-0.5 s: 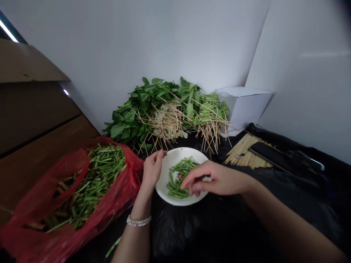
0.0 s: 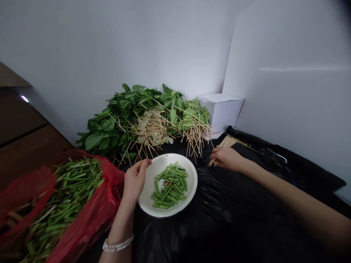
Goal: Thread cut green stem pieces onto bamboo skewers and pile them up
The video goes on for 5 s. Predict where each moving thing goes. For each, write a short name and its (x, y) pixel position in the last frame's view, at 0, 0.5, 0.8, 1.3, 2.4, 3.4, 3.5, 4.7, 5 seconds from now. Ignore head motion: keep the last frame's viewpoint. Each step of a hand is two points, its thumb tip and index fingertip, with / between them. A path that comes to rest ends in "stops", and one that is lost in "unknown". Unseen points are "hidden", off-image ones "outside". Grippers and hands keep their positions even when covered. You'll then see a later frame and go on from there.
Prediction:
bamboo skewer: hidden hidden (217, 156) (195, 159) (188, 163) (184, 155) (185, 152) (189, 163) (189, 163)
left hand: (148, 160)/(151, 162) (152, 164)/(152, 163) stops
right hand: (216, 158)/(213, 161) (215, 156)/(214, 158) (213, 166)/(210, 168) (179, 170)/(172, 168) (173, 168)/(174, 167) (172, 158)/(164, 157) (173, 156)/(162, 151) (176, 165)/(166, 159) (176, 165)/(167, 159)

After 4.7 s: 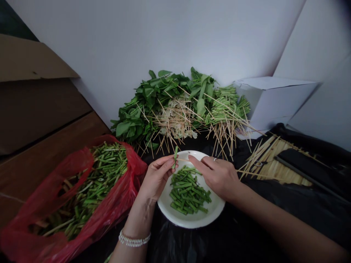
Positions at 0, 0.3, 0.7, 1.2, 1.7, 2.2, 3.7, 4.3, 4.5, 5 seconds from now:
cut green stem piece: (175, 158) (176, 158) (178, 159) (171, 157) (173, 158) (189, 165) (192, 159) stops
left hand: (175, 161)/(176, 157) (176, 161)/(175, 157) (179, 164)/(177, 159) (172, 160)/(170, 156) (173, 161)/(173, 160) (189, 171)/(189, 168) (169, 157)/(169, 151) (170, 158)/(167, 153) (171, 159)/(168, 154) (173, 160)/(172, 158)
right hand: (201, 167)/(190, 157) (201, 167)/(190, 157) (201, 169)/(190, 159) (203, 165)/(194, 160) (202, 167)/(194, 165) (198, 173)/(191, 169) (203, 165)/(194, 158) (204, 167)/(194, 160) (203, 167)/(194, 162) (203, 167)/(194, 163)

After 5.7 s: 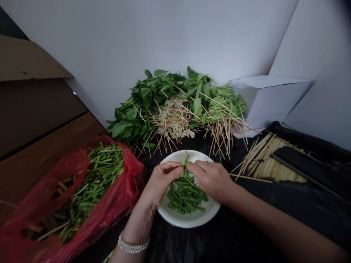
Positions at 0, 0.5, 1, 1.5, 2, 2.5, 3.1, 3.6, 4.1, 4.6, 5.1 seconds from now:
bamboo skewer: (214, 172) (217, 164) (216, 163) (217, 166) (217, 167) (217, 167) (215, 169) (213, 173) (216, 166) stops
cut green stem piece: (187, 164) (193, 156) (193, 156) (192, 158) (191, 159) (191, 159) (190, 161) (188, 166) (191, 160) stops
cut green stem piece: (184, 164) (190, 156) (190, 155) (189, 157) (188, 159) (188, 159) (188, 161) (185, 166) (188, 160) (188, 159) (190, 157)
cut green stem piece: hidden hidden hidden (165, 155) (165, 154) (164, 153) (166, 155) (182, 165) (186, 159) (185, 159) (187, 157)
left hand: (185, 169)/(185, 165) (184, 178)/(192, 173) (180, 173)/(185, 168) (166, 158)/(166, 155) (166, 158)/(164, 154) (165, 158)/(163, 154) (167, 160)/(165, 156) (183, 169)/(181, 165) (178, 174)/(185, 173) (180, 184)/(184, 184) (169, 159)/(168, 158)
right hand: (195, 168)/(189, 167) (200, 161)/(194, 160) (201, 161)/(193, 157) (201, 163)/(193, 158) (201, 164)/(191, 159) (200, 164)/(192, 159) (200, 166)/(191, 163) (195, 170)/(188, 169) (199, 164)/(192, 161) (199, 165)/(192, 162) (202, 163)/(193, 159)

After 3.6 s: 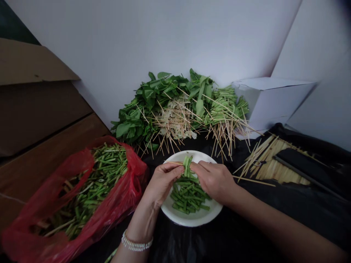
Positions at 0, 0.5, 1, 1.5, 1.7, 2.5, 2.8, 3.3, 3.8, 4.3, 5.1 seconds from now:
bamboo skewer: (216, 173) (219, 167) (217, 167) (220, 168) (220, 168) (219, 168) (218, 168) (219, 168) (218, 170) (217, 171) (219, 166)
cut green stem piece: (190, 166) (194, 160) (193, 160) (195, 158) (194, 160) (194, 161) (193, 161) (193, 161) (193, 162) (192, 164) (195, 158)
cut green stem piece: (188, 166) (191, 160) (191, 159) (192, 158) (191, 160) (191, 161) (191, 161) (190, 161) (191, 162) (190, 164) (192, 158)
cut green stem piece: (185, 165) (189, 159) (188, 159) (190, 157) (189, 160) (188, 160) (188, 160) (188, 161) (188, 162) (187, 163) (190, 158)
cut green stem piece: hidden hidden hidden (172, 159) (166, 157) (166, 155) (167, 155) (169, 156) (170, 156) (172, 158) (187, 157)
left hand: (186, 169)/(184, 165) (181, 174)/(188, 173) (182, 184)/(186, 185) (172, 159)/(171, 159) (166, 156)/(165, 154) (168, 158)/(167, 151) (168, 159)/(168, 152) (169, 158)/(168, 153) (172, 161)/(170, 158) (175, 163)/(173, 161) (196, 198)/(200, 195)
right hand: (198, 170)/(191, 169) (202, 164)/(195, 161) (201, 165)/(195, 162) (205, 163)/(195, 160) (203, 165)/(194, 161) (203, 165)/(194, 161) (202, 165)/(194, 161) (202, 166)/(194, 163) (202, 167)/(195, 167) (202, 168)/(194, 169) (203, 163)/(196, 160)

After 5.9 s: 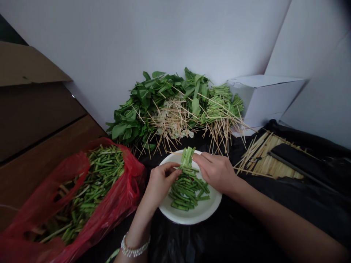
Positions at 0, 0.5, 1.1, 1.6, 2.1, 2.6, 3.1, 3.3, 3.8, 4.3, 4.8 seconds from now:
cut green stem piece: (192, 157) (191, 158) (190, 160) (190, 160) (190, 162) (188, 164) (192, 158) (191, 158) (192, 157) (194, 156) (191, 159)
cut green stem piece: (189, 156) (189, 158) (187, 160) (187, 161) (187, 163) (185, 164) (189, 157) (188, 158) (190, 157) (191, 155) (188, 159)
cut green stem piece: (186, 156) (186, 158) (184, 159) (185, 160) (184, 162) (183, 164) (186, 156) (185, 157) (187, 157) (188, 154) (185, 159)
cut green stem piece: (184, 156) (183, 158) (182, 159) (181, 160) (181, 162) (180, 164) (184, 156) (182, 157) (184, 156) (185, 154) (183, 159)
cut green stem piece: hidden (165, 156) (164, 156) (165, 155) (168, 158) (177, 164) (181, 156) (180, 156) (181, 155) (182, 154) (179, 158)
cut green stem piece: hidden hidden hidden hidden hidden hidden hidden hidden hidden (170, 160) (164, 156)
left hand: (183, 172)/(182, 167) (168, 159)/(169, 151) (167, 159)/(166, 151) (167, 159)/(164, 156) (170, 161)/(168, 160) (179, 166)/(178, 164) (184, 195)/(191, 194) (183, 195)/(189, 193) (185, 189)/(189, 186) (172, 161)/(172, 156) (165, 158)/(165, 151)
right hand: (200, 161)/(193, 159) (200, 163)/(191, 159) (199, 164)/(191, 161) (199, 165)/(191, 162) (198, 166)/(191, 166) (196, 168)/(189, 167) (200, 162)/(192, 159) (199, 162)/(192, 159) (200, 162)/(192, 159) (203, 160)/(193, 158) (200, 164)/(192, 161)

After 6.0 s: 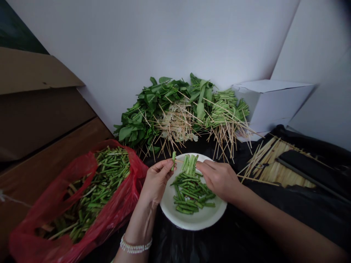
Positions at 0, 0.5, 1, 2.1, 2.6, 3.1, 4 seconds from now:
cut green stem piece: (174, 160) (181, 164) (184, 157) (182, 162) (181, 163) (181, 163) (181, 166)
cut green stem piece: hidden hidden hidden (169, 158) (171, 158) (172, 160) (175, 164)
left hand: (174, 162)/(173, 161) (182, 166)/(181, 166) (187, 201)/(191, 199) (171, 163)/(167, 156) (173, 164)/(169, 156) (171, 163)/(169, 161) (175, 167)/(173, 165)

